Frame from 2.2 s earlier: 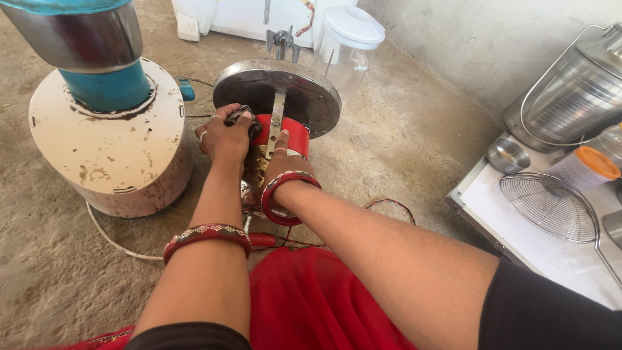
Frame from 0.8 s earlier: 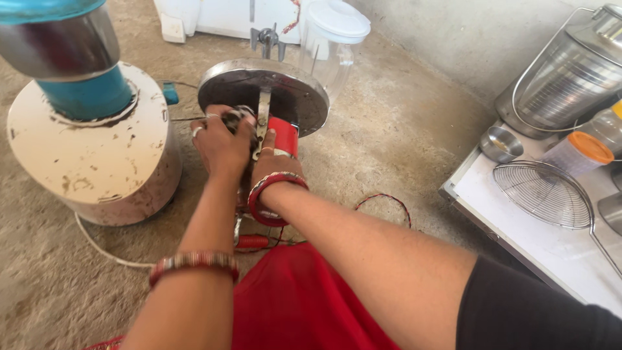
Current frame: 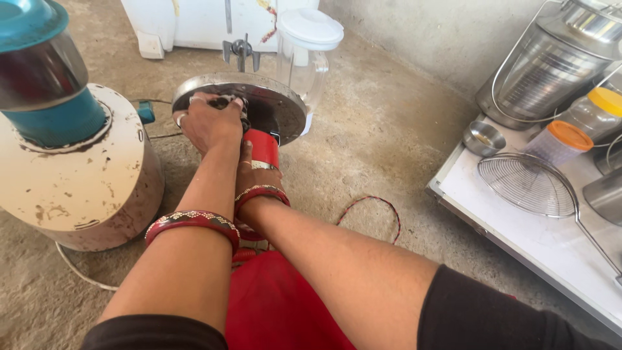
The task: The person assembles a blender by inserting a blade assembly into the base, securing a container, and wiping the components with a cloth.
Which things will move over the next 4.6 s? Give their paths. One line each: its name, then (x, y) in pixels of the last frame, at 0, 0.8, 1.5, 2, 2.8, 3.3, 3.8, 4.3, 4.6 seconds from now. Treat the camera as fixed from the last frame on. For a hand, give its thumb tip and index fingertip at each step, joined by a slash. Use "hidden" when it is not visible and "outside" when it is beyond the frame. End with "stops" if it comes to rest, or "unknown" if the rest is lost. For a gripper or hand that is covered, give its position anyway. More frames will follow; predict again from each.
red and steel electric churner: (253, 146) (241, 146) (244, 150) (235, 146) (240, 149) (244, 139) (245, 135) (241, 133) (244, 142)
leopard-print cloth: (229, 105) (221, 166) (213, 161) (200, 200) (213, 162) (220, 127) (220, 121) (214, 163) (227, 131)
left hand: (238, 102)/(217, 99) (229, 160)/(212, 157) (211, 144)/(191, 151) (188, 181)/(187, 199) (233, 163)/(200, 152) (208, 114)/(191, 122) (201, 100)/(184, 117) (191, 127)/(191, 141) (210, 103)/(194, 120)
right hand: (217, 172)/(260, 143) (227, 193)/(253, 138) (223, 205)/(257, 142) (229, 231)/(261, 154) (230, 213)/(256, 138) (207, 182)/(227, 156) (218, 178)/(249, 157) (219, 181)/(245, 149) (217, 172)/(244, 131)

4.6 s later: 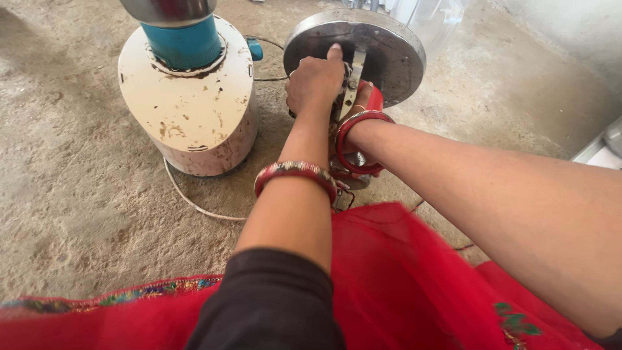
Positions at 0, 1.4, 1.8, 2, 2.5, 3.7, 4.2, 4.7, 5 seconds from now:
red and steel electric churner: (352, 97) (346, 93) (348, 95) (355, 95) (389, 114) (402, 133) (361, 138) (347, 145) (371, 152)
leopard-print cloth: (342, 83) (301, 118) (300, 134) (312, 132) (350, 145) (349, 134) (306, 146) (349, 114) (431, 58)
left hand: (335, 49)/(311, 66) (289, 95)/(298, 117) (288, 113)/(287, 131) (301, 110)/(286, 123) (347, 116)/(322, 121) (380, 113)/(377, 118) (331, 109)/(332, 115) (350, 85)/(325, 79) (438, 67)/(431, 44)
right hand: (321, 123)/(352, 87) (329, 160)/(367, 87) (325, 163)/(378, 84) (326, 154)/(394, 83) (373, 153)/(383, 145) (411, 132)/(436, 139) (369, 143)/(379, 127) (358, 142)/(365, 155) (432, 123)/(438, 120)

